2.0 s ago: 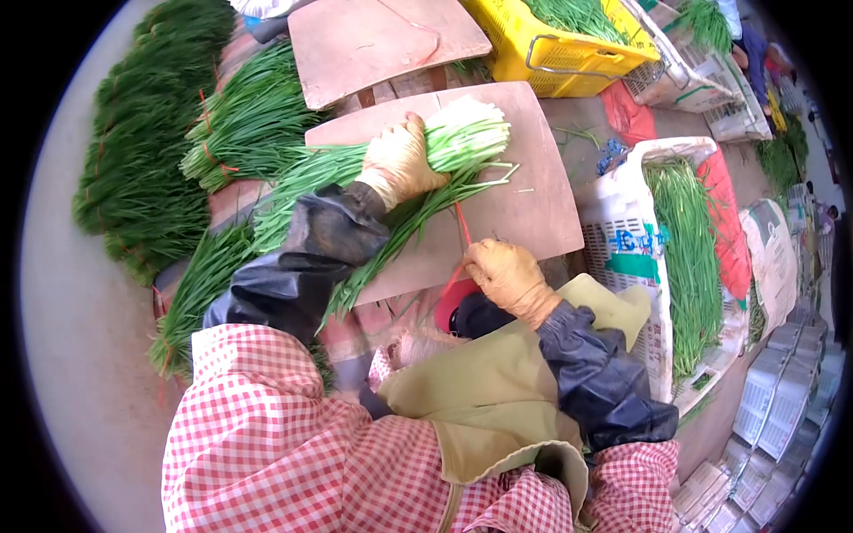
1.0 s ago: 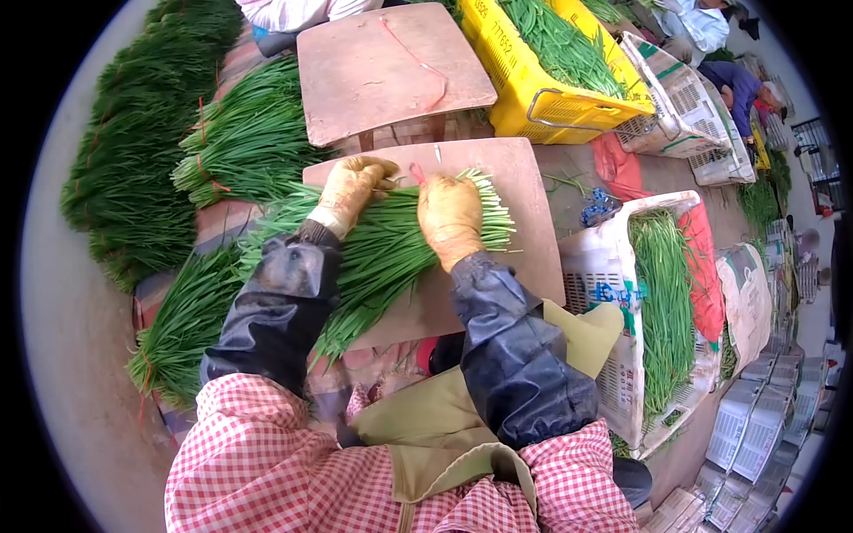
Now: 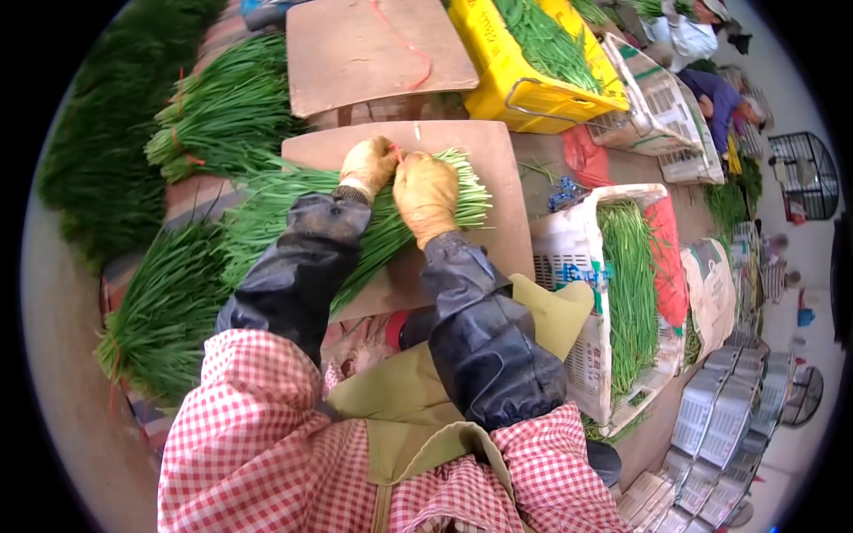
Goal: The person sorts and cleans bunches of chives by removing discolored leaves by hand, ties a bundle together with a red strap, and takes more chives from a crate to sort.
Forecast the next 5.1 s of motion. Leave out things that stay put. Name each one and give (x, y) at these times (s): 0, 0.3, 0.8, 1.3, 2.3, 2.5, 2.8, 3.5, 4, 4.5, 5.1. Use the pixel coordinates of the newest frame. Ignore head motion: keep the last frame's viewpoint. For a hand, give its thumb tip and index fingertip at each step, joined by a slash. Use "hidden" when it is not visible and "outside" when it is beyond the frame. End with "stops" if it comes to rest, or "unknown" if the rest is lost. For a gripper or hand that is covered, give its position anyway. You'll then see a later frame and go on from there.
bundle of green chives: (363, 213) (366, 220) (357, 221) (357, 215) (367, 231) (386, 254) (383, 258) (383, 249) (352, 230) (369, 235) (401, 223)
red tying strap: (397, 152) (393, 155) (400, 157) (407, 173) (422, 214) (433, 242) (430, 243) (431, 246) (445, 232) (463, 214) (475, 204)
left hand: (399, 153)/(390, 150) (400, 160)/(394, 158) (403, 162)/(401, 159) (399, 156)/(400, 160) (411, 186)/(407, 175) (416, 203)/(441, 193) (403, 211)/(416, 207) (458, 190)/(462, 171) (417, 245)/(399, 183) (410, 251)/(401, 180) (446, 231)/(444, 206)
right hand: (403, 160)/(412, 171) (399, 164)/(412, 172) (400, 162)/(413, 169) (399, 163)/(411, 169) (431, 225)/(417, 245) (447, 261)/(437, 281) (440, 258)/(428, 277) (433, 253)/(419, 265) (412, 198)/(404, 208) (447, 223)/(419, 205) (521, 249)/(536, 229)

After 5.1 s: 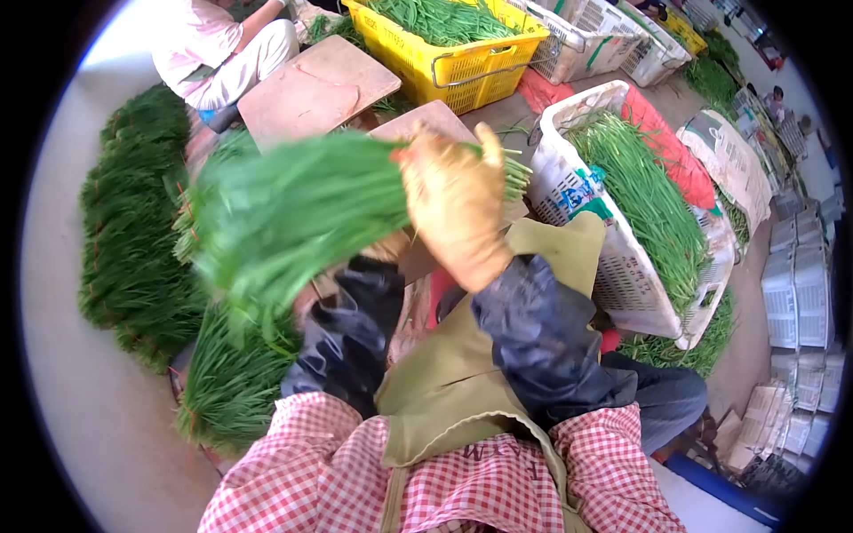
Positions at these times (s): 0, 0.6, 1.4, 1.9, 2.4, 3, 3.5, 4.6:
bundle of green chives: (349, 197) (381, 109) (437, 166) (432, 156) (451, 168) (491, 150) (352, 303) hidden
red tying strap: (399, 157) (403, 181) (408, 203) (402, 195) (438, 182) (472, 171) (371, 318) hidden
left hand: (410, 199)/(403, 181) (415, 158)/(411, 150) (393, 199)/(356, 186) (402, 208)/(367, 154) (390, 203)/(370, 182) (449, 194)/(435, 122) (343, 332)/(320, 302) (326, 413)/(319, 395)
right hand: (409, 154)/(413, 135) (454, 146)/(438, 142) (443, 203)/(427, 197) (435, 210)/(432, 224) (373, 205)/(373, 198) (698, 308)/(690, 309) (624, 287)/(633, 279) (676, 324)/(678, 325)

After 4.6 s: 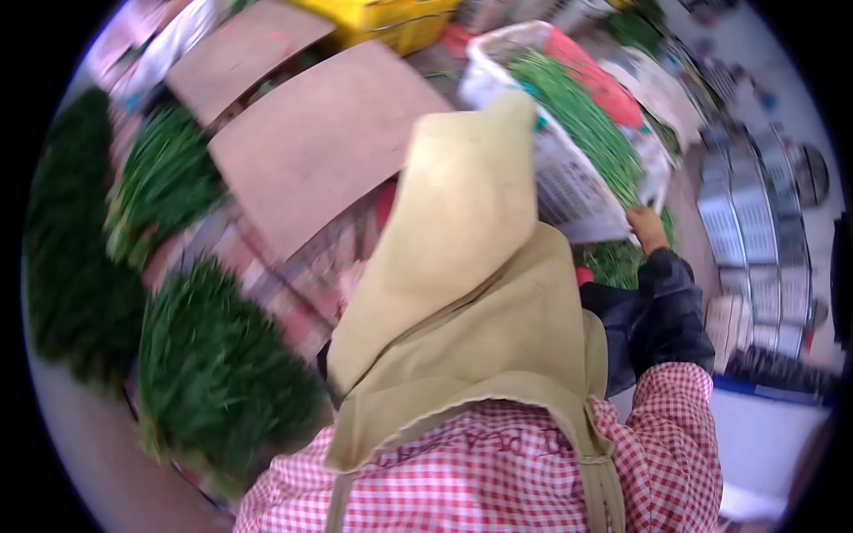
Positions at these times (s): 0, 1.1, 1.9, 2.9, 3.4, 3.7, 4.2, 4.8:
clump of chive scraps: hidden hidden (554, 328) (537, 323) (534, 332) (528, 322) (634, 322) hidden
left hand: (290, 377)/(280, 359) (411, 107)/(416, 82) (398, 108)/(403, 88) (430, 54)/(428, 57) (350, 26)/(351, 9) (513, 80)/(498, 71) (511, 81)/(497, 83) (516, 87)/(506, 85)
right hand: (623, 211)/(625, 214) (441, 147)/(438, 145) (589, 294)/(596, 299) (539, 332)/(543, 328) (609, 330)/(610, 326) (517, 340)/(518, 343) (624, 320)/(625, 323) (624, 353)/(622, 353)

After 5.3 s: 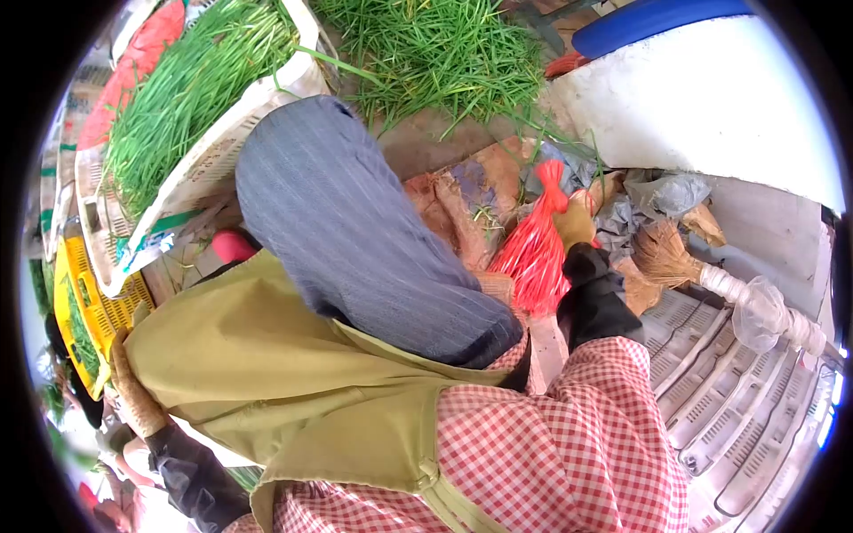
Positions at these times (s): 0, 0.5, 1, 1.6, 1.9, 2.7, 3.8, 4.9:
red tying strap: hidden hidden hidden hidden (452, 64) (216, 394) (202, 399) (202, 399)
bunch of red plastic straps: (536, 247) (540, 207) (527, 214) (556, 221) (556, 221) (556, 221) (556, 221) hidden
left hand: (115, 346)/(122, 329) (115, 345)/(123, 329) (114, 343)/(119, 327) (120, 278)/(108, 259) (157, 356)/(139, 287) (171, 409)/(179, 407) unknown
right hand: (555, 208)/(571, 206) (568, 155)/(573, 154) (520, 149)/(520, 149) (584, 264)/(575, 258) (445, 290)/(413, 295) (434, 115)/(433, 106) unknown

